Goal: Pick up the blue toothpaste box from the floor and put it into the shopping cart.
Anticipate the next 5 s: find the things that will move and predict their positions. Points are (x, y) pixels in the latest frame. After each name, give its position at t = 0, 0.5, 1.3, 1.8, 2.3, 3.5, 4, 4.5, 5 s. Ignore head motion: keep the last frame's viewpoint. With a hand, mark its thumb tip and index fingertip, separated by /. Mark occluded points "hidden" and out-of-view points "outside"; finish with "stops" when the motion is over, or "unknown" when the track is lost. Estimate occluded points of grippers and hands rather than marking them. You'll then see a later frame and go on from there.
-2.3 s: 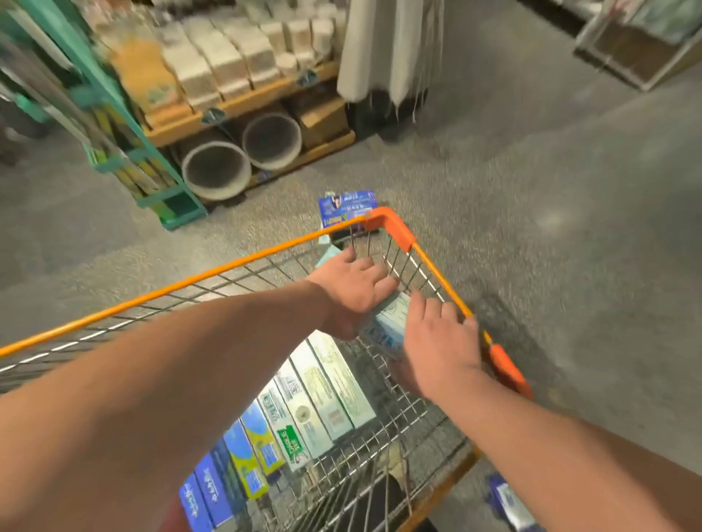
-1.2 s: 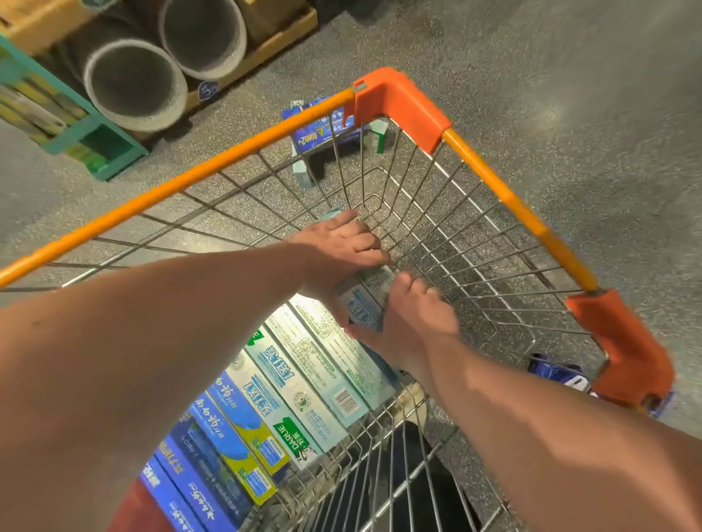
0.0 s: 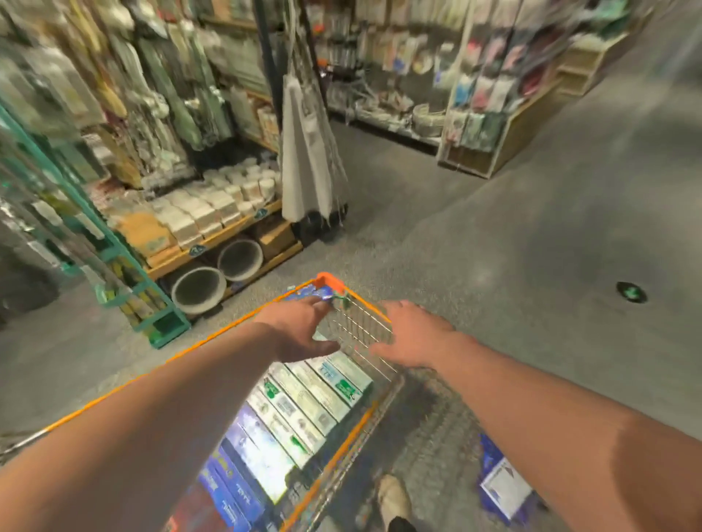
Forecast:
pair of blue toothpaste boxes: (505, 486) (505, 486) (505, 486) (505, 486) (526, 500) (527, 508) (526, 509) (507, 489) (512, 492)
left hand: (340, 345)/(335, 302) (582, 482)/(572, 398) (680, 467)/(644, 421) (560, 453)/(541, 439) (531, 481)/(497, 467) (520, 489)/(494, 493) (525, 496)/(498, 494) (523, 487)/(498, 478) (522, 495)/(497, 469)
right hand: (365, 349)/(385, 312) (636, 494)/(672, 426) outside (584, 440)/(577, 418) (540, 474)/(503, 453) (514, 468)/(497, 465) (516, 468)/(499, 463) (525, 473)/(496, 455) (523, 473)/(511, 463)

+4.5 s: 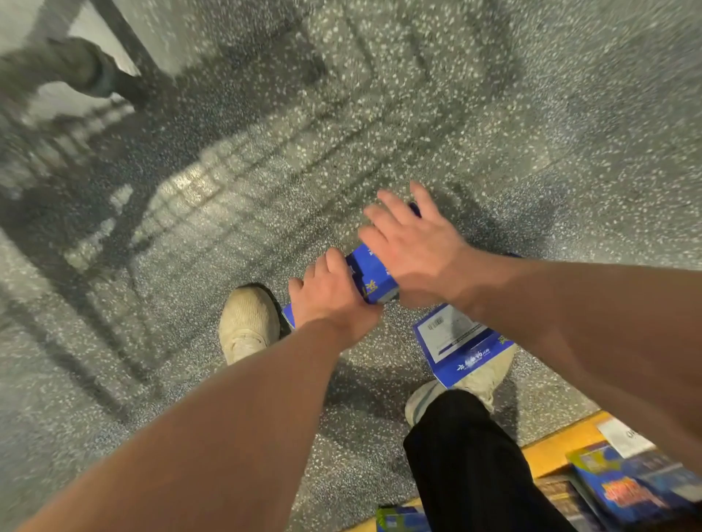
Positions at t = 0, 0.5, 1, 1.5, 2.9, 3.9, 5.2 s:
pair of blue toothpaste boxes: (371, 272) (378, 278) (384, 300) hidden hidden hidden hidden
left hand: (385, 301)/(343, 268) (376, 307)/(351, 251) (355, 332)/(352, 259) unknown
right hand: (404, 282)/(365, 225) (403, 277)/(392, 250) (437, 322)/(422, 277) unknown

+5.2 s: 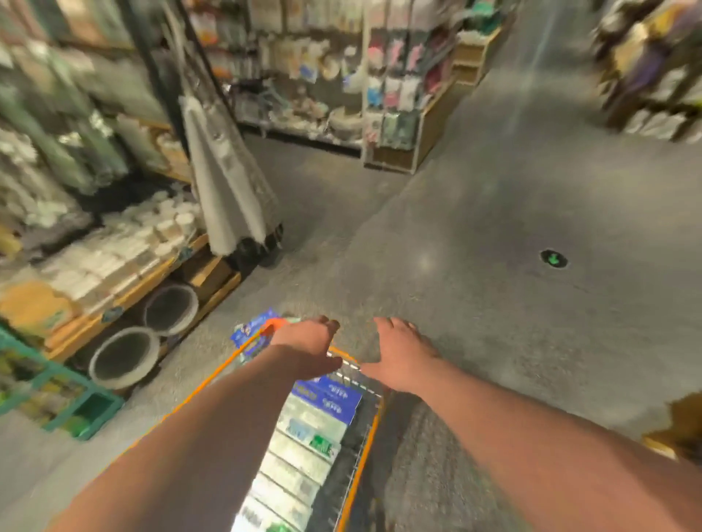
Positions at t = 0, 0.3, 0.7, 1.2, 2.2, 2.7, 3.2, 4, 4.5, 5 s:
blue toothpaste box: (539, 445) (539, 445) (539, 445) (539, 445) (544, 449) (542, 452) (571, 377) (605, 416) outside outside
left hand: (340, 361)/(335, 325) (474, 355)/(466, 308) outside/(669, 356) (683, 400)/(643, 373) (570, 457)/(533, 446) (548, 457)/(537, 452) (571, 379)/(563, 373) (604, 462)/(585, 454) outside outside
right hand: (360, 366)/(376, 324) (522, 349)/(540, 317) outside outside (557, 434)/(534, 423) (554, 438)/(544, 434) (591, 361)/(583, 362) (625, 397)/(612, 384) outside outside

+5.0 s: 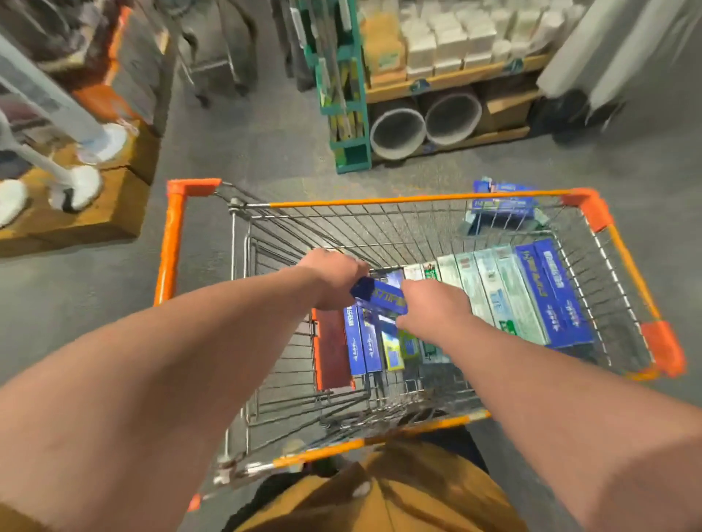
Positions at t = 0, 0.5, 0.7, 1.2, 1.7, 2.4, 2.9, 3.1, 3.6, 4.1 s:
blue toothpaste box: (380, 295) (351, 315) (347, 315) (336, 319) (328, 326) (319, 328) stops
left hand: (355, 289)/(355, 279) (337, 290)/(348, 293) (321, 313)/(346, 297) (315, 323)/(340, 300) (326, 310)/(343, 286) (377, 362)/(397, 293) outside outside outside outside
right hand: (399, 315)/(407, 302) (350, 331)/(357, 330) (323, 316)/(337, 332) (313, 317)/(332, 333) (336, 311)/(360, 322) (422, 367)/(477, 326) outside outside outside outside

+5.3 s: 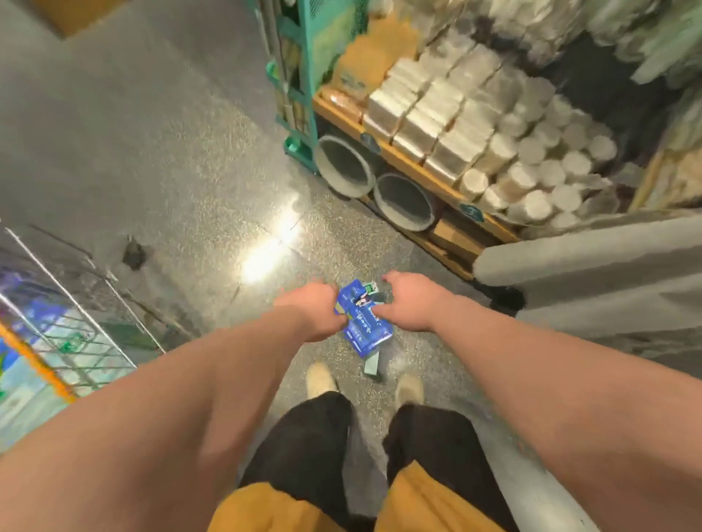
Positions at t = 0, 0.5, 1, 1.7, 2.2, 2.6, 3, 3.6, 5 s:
blue toothpaste multipack boxes: (363, 319) (363, 319) (370, 330) (354, 315) (323, 265) (163, 208) outside outside outside
left hand: (353, 318)/(333, 306) (336, 323)/(326, 329) (357, 322)/(349, 341) (354, 316)/(347, 322) (315, 271)/(303, 274) (134, 243)/(107, 236) outside outside outside
right hand: (371, 309)/(387, 283) (334, 306)/(329, 299) (340, 319)/(330, 324) (344, 305)/(337, 310) (332, 235)/(322, 240) (174, 178)/(162, 180) outside outside outside

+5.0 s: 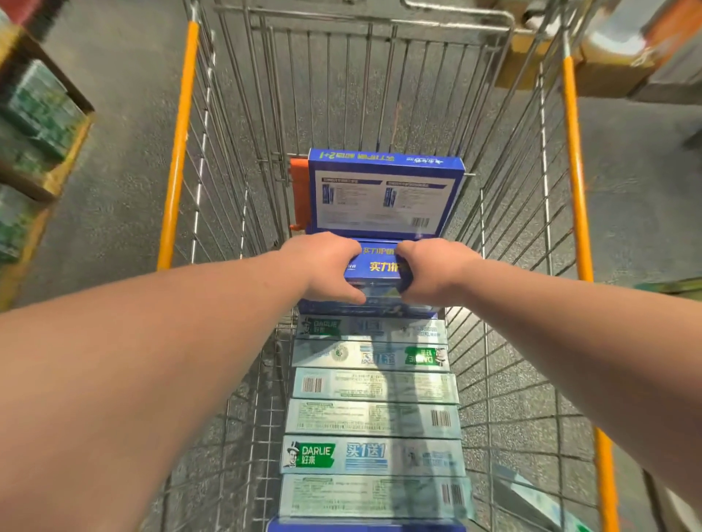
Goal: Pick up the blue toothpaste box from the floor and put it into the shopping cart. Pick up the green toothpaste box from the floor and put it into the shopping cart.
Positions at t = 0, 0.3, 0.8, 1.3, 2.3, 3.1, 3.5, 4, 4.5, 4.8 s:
blue toothpaste multipack boxes: (376, 269) (376, 269) (401, 301) (401, 301) (401, 301) hidden hidden hidden hidden hidden
green Darlie toothpaste box: (537, 502) (537, 502) (537, 502) (537, 502) (537, 502) (540, 506) (521, 502) outside outside outside
left hand: (365, 297)/(342, 269) (365, 300)/(346, 262) (402, 287)/(374, 215) unknown
right hand: (404, 282)/(411, 273) (403, 285)/(407, 266) (467, 292)/(487, 212) unknown

